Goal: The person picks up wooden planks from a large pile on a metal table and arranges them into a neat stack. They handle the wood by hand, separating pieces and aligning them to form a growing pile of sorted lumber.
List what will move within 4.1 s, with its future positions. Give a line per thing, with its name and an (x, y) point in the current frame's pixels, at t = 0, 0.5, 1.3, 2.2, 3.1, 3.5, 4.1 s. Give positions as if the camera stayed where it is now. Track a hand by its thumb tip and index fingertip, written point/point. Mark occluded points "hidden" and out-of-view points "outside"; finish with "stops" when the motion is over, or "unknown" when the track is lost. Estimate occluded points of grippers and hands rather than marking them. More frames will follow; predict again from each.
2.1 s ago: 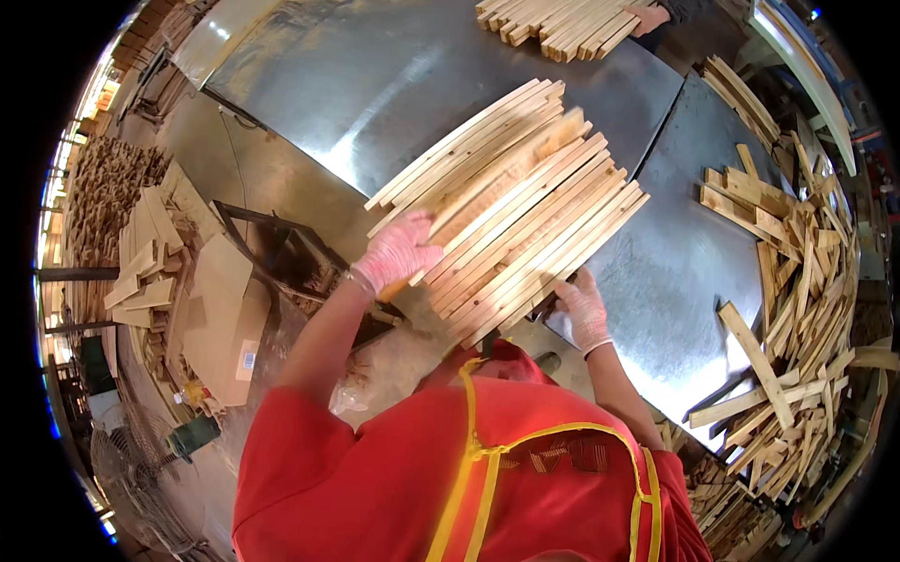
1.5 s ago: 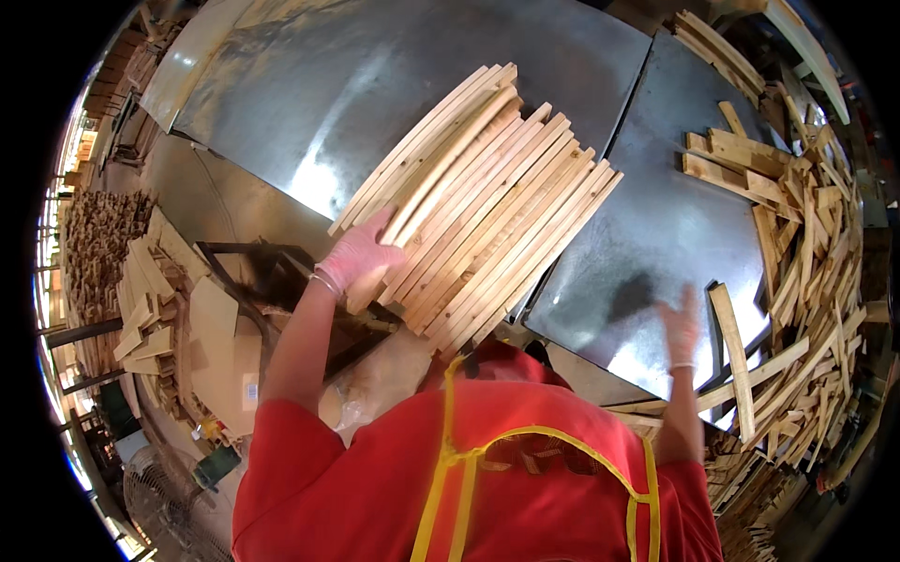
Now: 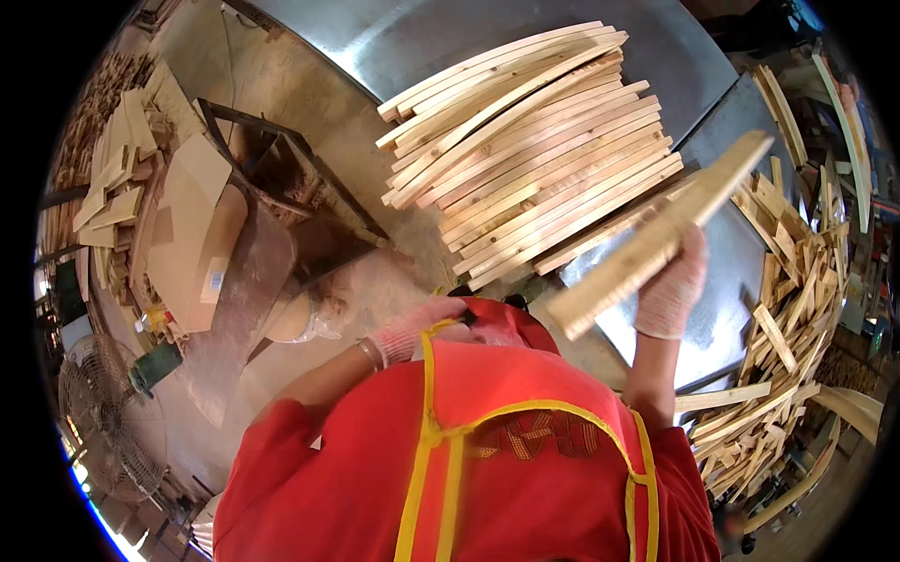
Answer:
pale wooden plank: (661, 236) (628, 223) (670, 221) hidden hidden hidden hidden
left hand: (462, 331)/(469, 306) (456, 246)/(464, 255) (492, 179)/(507, 129) (429, 169)/(428, 114) (613, 318)/(626, 299) (613, 330)/(620, 316) (646, 465)/(649, 458)
right hand: (689, 225)/(677, 203) (594, 240)/(620, 235) (713, 225)/(705, 214) (586, 177)/(613, 177) (636, 455)/(634, 428) (637, 422)/(635, 414) (655, 467)/(659, 465)

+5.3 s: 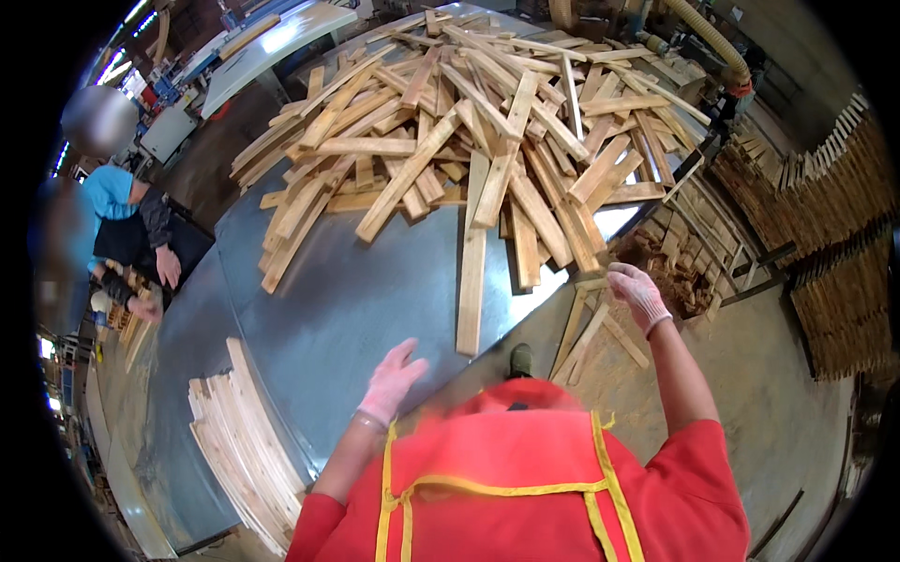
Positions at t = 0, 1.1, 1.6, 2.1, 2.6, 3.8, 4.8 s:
long pale wooden plank: (472, 253) (409, 346) (281, 405) (278, 436) (278, 436) hidden hidden
bunch of wooden planks: (560, 211) (463, 288) (336, 350) (342, 334) (326, 374) (287, 438) (287, 438)
flat wooden plank: hidden hidden hidden hidden hidden (332, 340) (306, 343)
pale wooden plank: hidden hidden hidden hidden hidden (402, 261) (295, 385)
left hand: (424, 368)/(411, 345) (421, 371)/(416, 360) (310, 454)/(298, 453) (355, 386)/(323, 378) (324, 422)/(336, 403) (343, 366)/(312, 359) (339, 430)/(320, 426)
right hand: (607, 275)/(606, 268) (465, 336)/(461, 327) (351, 367)/(353, 361) (358, 364)/(354, 354) (346, 386)/(342, 382) (337, 295)/(327, 282) (342, 360)/(331, 329)

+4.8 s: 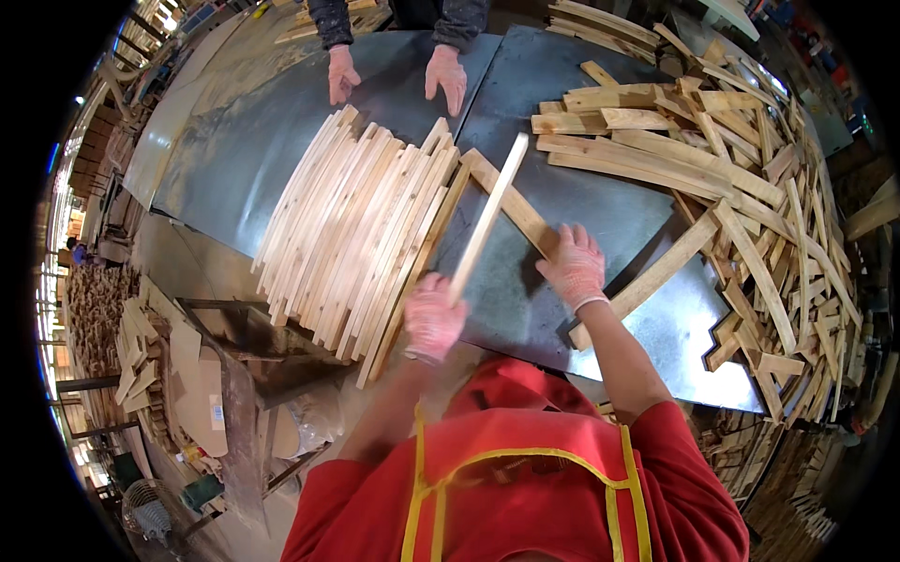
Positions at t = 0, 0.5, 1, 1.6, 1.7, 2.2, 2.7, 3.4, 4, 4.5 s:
flat wooden plank: (517, 211) (479, 255) (458, 263) (435, 268) hidden hidden hidden hidden hidden hidden
pale wooden plank: (481, 236) (429, 266) (429, 266) hidden hidden hidden hidden hidden hidden hidden
curved wooden plank: (650, 278) (650, 278) (572, 273) (421, 277) (418, 291) (423, 310) (409, 247) hidden hidden hidden
curved wooden slat: hidden hidden (505, 170) (505, 170) (489, 163) (557, 190) (530, 256) (432, 237) (418, 266) (418, 266)
wide curved wooden plank: hidden hidden hidden hidden hidden hidden (656, 166) (621, 142) (534, 222) (328, 298)
left hand: (460, 304)/(446, 281) (484, 310)/(457, 273) (436, 314)/(431, 283) (459, 332)/(436, 301) (449, 330)/(438, 304) (433, 330)/(432, 304) (420, 306)/(398, 278) (410, 312)/(382, 284) (370, 376)/(370, 383) (344, 361)/(361, 357)
right hand: (541, 266)/(561, 234) (585, 276)/(607, 248) (571, 269)/(600, 234) (490, 273)/(488, 259) (499, 228)/(510, 197) (548, 253)/(563, 220) (510, 320)/(522, 282) (587, 160)/(589, 120) (557, 248)/(560, 243) (581, 247)/(597, 208)

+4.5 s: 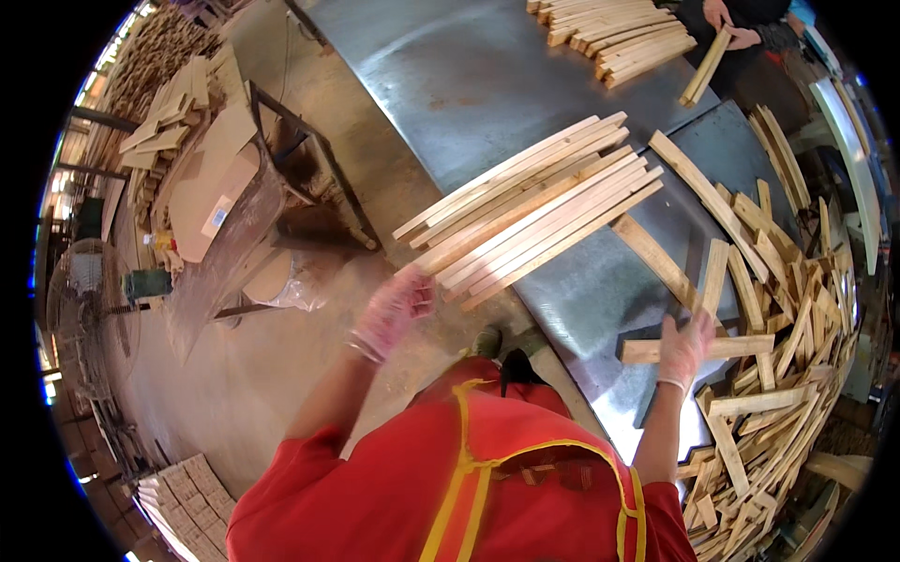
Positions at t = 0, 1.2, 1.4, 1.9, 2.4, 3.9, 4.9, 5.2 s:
wide curved wooden plank: (513, 218) (623, 149) (623, 149) hidden hidden hidden hidden hidden
pale wooden slat: (707, 302) (619, 266) (579, 236) (633, 226) (633, 226) hidden hidden hidden
tan wooden plank: (699, 347) (699, 347) (699, 347) (690, 334) (619, 238) hidden hidden hidden
knotty wooden plank: hidden hidden hidden hidden hidden (770, 419) (642, 350) (616, 256)
left hand: (418, 264)/(432, 270) (532, 279)/(554, 265) (492, 234)/(504, 209) (545, 279)/(568, 238) (553, 295)/(571, 263) (582, 324)/(610, 291) (520, 300)/(539, 270) (531, 322)/(545, 283)
right hand: (667, 320)/(702, 304) (608, 260)/(620, 257) (571, 246)/(580, 241) (683, 330)/(689, 330) (746, 335)/(760, 317) (747, 419)/(744, 417) (622, 355)/(614, 353) (580, 282)/(583, 272)

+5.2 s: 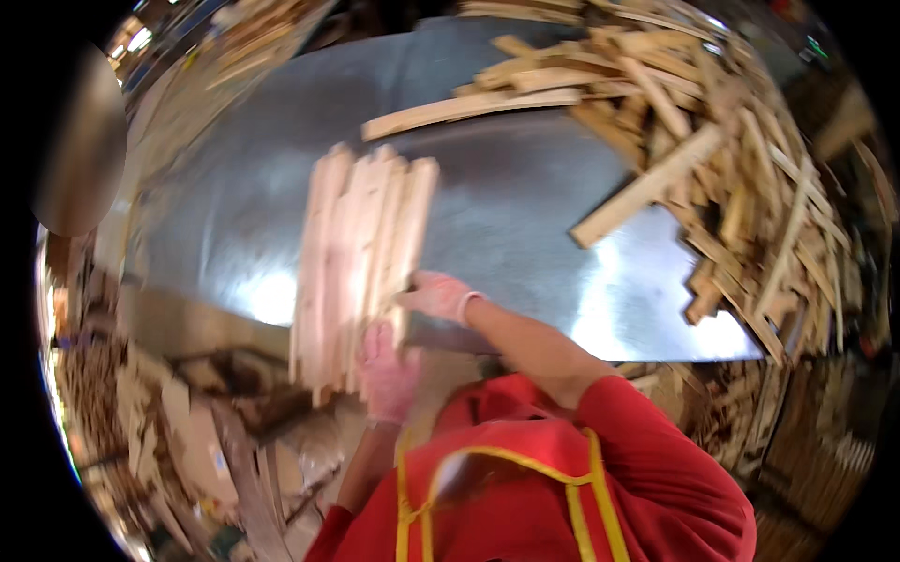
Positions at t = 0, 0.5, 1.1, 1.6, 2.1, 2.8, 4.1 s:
knotty wooden plank: (406, 250) (404, 270) (404, 270) hidden hidden hidden hidden
pale wooden plank: hidden (730, 190) (625, 231) (415, 287) (416, 285) (416, 285) hidden
brownish wooden plank: hidden (748, 208) (655, 290) (519, 272) (462, 271) (477, 256) (451, 263)
left hand: (413, 354)/(387, 323) (538, 296)/(530, 249) (591, 321)/(580, 306) (405, 398)/(377, 383) (365, 409)/(380, 400) (379, 402)/(379, 402) (336, 343)/(325, 327)
right hand: (407, 295)/(415, 280) (715, 225)/(741, 237) (658, 283)/(652, 268) (510, 278)/(509, 267) (438, 268)/(450, 246) (457, 270)/(478, 236) (442, 275)/(458, 250)

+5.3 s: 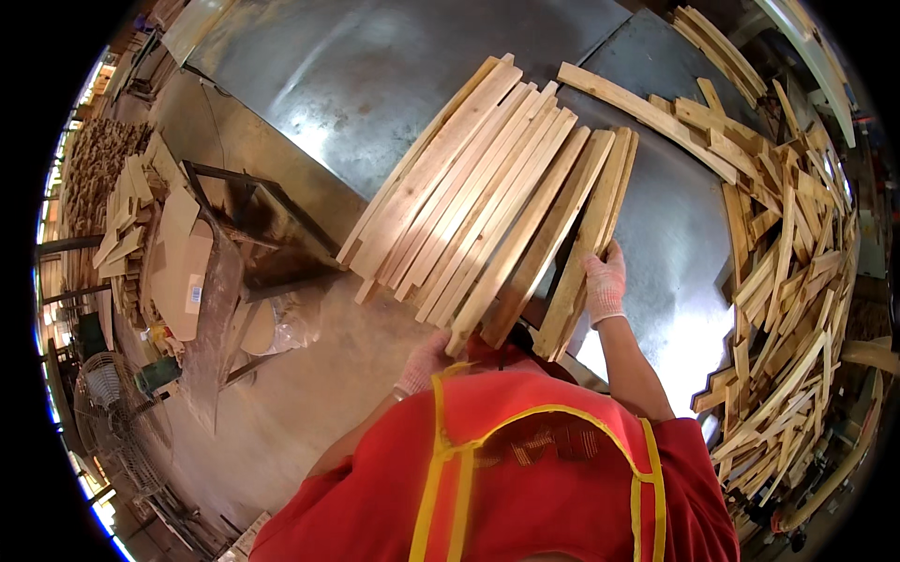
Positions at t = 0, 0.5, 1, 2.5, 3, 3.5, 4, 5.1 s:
brownish wooden plank: (588, 246) (588, 235) (591, 229) (509, 199) (511, 199) (507, 181) (510, 202) (510, 202)
wide wooden plank: (541, 246) (554, 246) (550, 232) (550, 232) (550, 232) (550, 232) (556, 232) (591, 232)
left hand: (456, 330)/(473, 330) (536, 329)/(536, 325) (424, 305)/(431, 308) (462, 268)/(439, 205) (447, 254)/(436, 189) (423, 250)/(421, 191) (520, 279)/(515, 237) (551, 269)/(551, 253)
right hand: (586, 251)/(600, 234) (585, 238)/(616, 220) (578, 255)/(622, 216) (482, 231)/(517, 196) (495, 215)/(510, 215) (487, 226)/(500, 206) (740, 378)/(762, 370) (620, 246)/(621, 235)

